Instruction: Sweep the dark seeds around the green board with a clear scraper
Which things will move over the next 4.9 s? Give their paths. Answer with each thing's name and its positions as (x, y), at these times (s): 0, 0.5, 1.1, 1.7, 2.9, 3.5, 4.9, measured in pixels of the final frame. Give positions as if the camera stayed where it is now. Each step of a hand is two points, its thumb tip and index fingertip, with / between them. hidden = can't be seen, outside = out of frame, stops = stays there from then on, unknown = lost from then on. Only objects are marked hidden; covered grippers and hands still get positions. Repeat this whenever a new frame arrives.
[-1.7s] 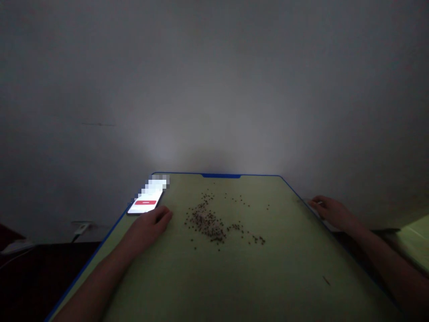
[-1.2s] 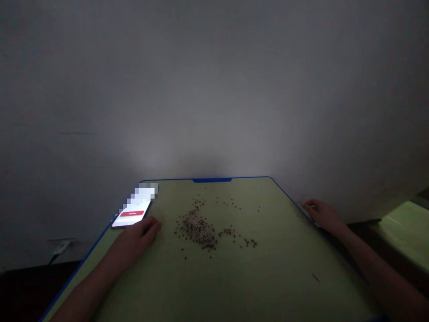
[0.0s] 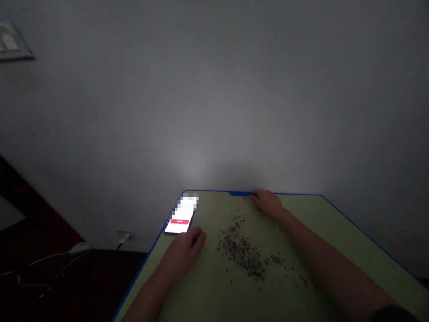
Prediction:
clear plastic scraper: (253, 206) (222, 222) (218, 269) (254, 287) (241, 304) outside (222, 272)
pile of dark seeds: (244, 253) (244, 253) (240, 280) (243, 268) (244, 266) (252, 271) (262, 253)
right hand: (251, 197)/(252, 197) (222, 215)/(221, 214) (220, 260)/(216, 261) (257, 279)/(252, 284) (242, 292)/(236, 295) outside (226, 265)/(228, 265)

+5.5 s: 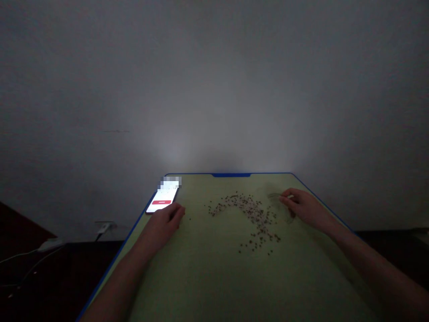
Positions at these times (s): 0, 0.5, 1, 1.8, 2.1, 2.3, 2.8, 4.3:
clear plastic scraper: (279, 202) (283, 205) (243, 189) (195, 218) (203, 215) (232, 218) (250, 243) (285, 219)
pile of dark seeds: (253, 215) (253, 215) (252, 215) (239, 206) (234, 224) (234, 224) (250, 211) (249, 210)
right hand: (279, 198)/(280, 203) (286, 201)/(286, 200) (245, 184)/(247, 185) (192, 213)/(191, 212) (202, 206)/(200, 207) (235, 214)/(235, 217) (257, 240)/(254, 242) (293, 220)/(283, 220)

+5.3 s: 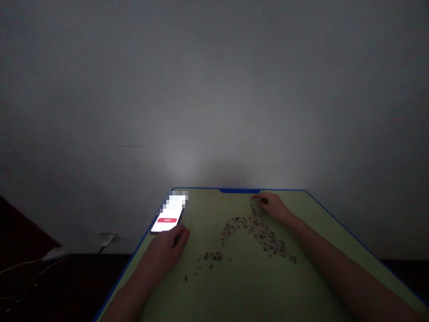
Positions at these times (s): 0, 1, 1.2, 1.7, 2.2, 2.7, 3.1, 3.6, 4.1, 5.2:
clear plastic scraper: (255, 206) (252, 202) (263, 203) (232, 209) (207, 239) (213, 239) (224, 237) (218, 235) (205, 252) (258, 275)
pile of dark seeds: (256, 232) (255, 231) (256, 230) (250, 229) (223, 245) (224, 267) (224, 267) (224, 267) (237, 252) (238, 262)
left hand: (189, 231)/(185, 244) (189, 232)/(185, 244) (189, 232)/(185, 244) (187, 231)/(185, 243) (179, 225)/(180, 233) (178, 224)/(178, 234) (179, 226)/(180, 234) (179, 226)/(180, 234) (179, 226)/(180, 233) (183, 227)/(182, 236)
right hand: (262, 203)/(252, 198) (254, 196)/(251, 191) (262, 197)/(260, 193) (233, 202)/(233, 201) (206, 233)/(200, 233) (214, 233)/(212, 234) (225, 230)/(223, 231) (220, 226)/(212, 225) (205, 242)/(197, 245) (260, 266)/(255, 262)

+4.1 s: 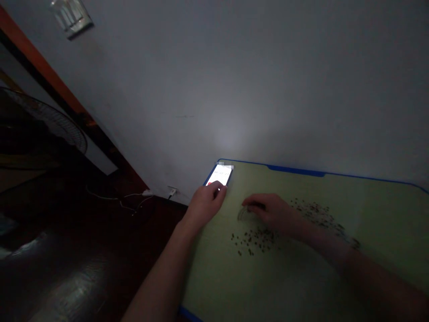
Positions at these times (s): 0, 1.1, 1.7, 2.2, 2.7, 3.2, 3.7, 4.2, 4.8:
clear plastic scraper: (249, 216) (310, 254) (310, 279) (305, 296) (285, 288) (272, 285) (289, 291) (270, 299) (253, 296)
pile of dark seeds: (285, 225) (292, 234) (292, 234) (292, 234) (295, 233) (297, 231) (299, 232) (300, 233) (303, 231)
left hand: (225, 188)/(225, 194) (229, 190)/(227, 197) (230, 191)/(228, 198) (231, 193)/(229, 201) (231, 194)/(230, 200) (232, 194)/(230, 202) stops
right hand: (249, 208)/(241, 208) (316, 247)/(308, 242) (318, 264)/(307, 259) (307, 279)/(295, 271) (287, 271)/(275, 267) (273, 268)/(262, 263) (294, 280)/(281, 271) (274, 280)/(262, 271) (256, 277)/(247, 275)

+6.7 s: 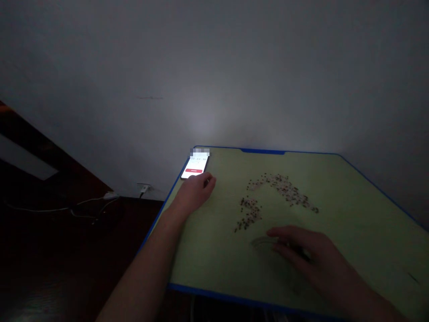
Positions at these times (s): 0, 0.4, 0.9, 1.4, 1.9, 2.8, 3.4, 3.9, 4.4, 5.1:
clear plastic scraper: (271, 255) (228, 221) (282, 191) (333, 173) (336, 187) (285, 159) (258, 168) (278, 159) (275, 160) (235, 171)
pile of dark seeds: (273, 193) (280, 188) (268, 188) (287, 186) (287, 186) (287, 186) (275, 185) (284, 186) (284, 186) (268, 183)
left hand: (215, 181)/(213, 189) (214, 179)/(210, 189) (213, 179)/(209, 189) (214, 180)/(207, 191) (215, 180)/(209, 191) (205, 175)/(202, 186) stops
right hand: (273, 245)/(262, 239) (233, 214)/(228, 216) (284, 182)/(278, 182) (336, 166)/(331, 166) (343, 179)/(341, 184) (284, 150)/(285, 152) (259, 163)/(259, 164) (272, 151)/(272, 155) (270, 150)/(271, 153) (234, 166)/(234, 167)

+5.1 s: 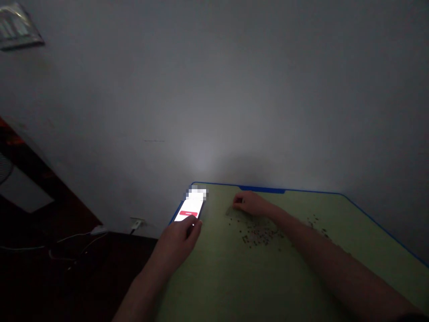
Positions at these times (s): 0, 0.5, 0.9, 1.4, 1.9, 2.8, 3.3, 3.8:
clear plastic scraper: (236, 213) (229, 257) (254, 265) (255, 274) (249, 283) (266, 264) (258, 262) (232, 249)
pile of dark seeds: (271, 234) (300, 241) (307, 247) (310, 248) (311, 253) (311, 245) stops
left hand: (201, 223)/(198, 235) (203, 223)/(200, 233) (203, 224)/(201, 232) (203, 224)/(202, 231) (202, 223)/(201, 229) stops
right hand: (234, 206)/(235, 207) (225, 248)/(224, 248) (249, 245)/(252, 249) (255, 252)/(259, 258) (248, 264)/(250, 269) (261, 248)/(264, 255) (256, 247)/(258, 252) (228, 238)/(231, 240)

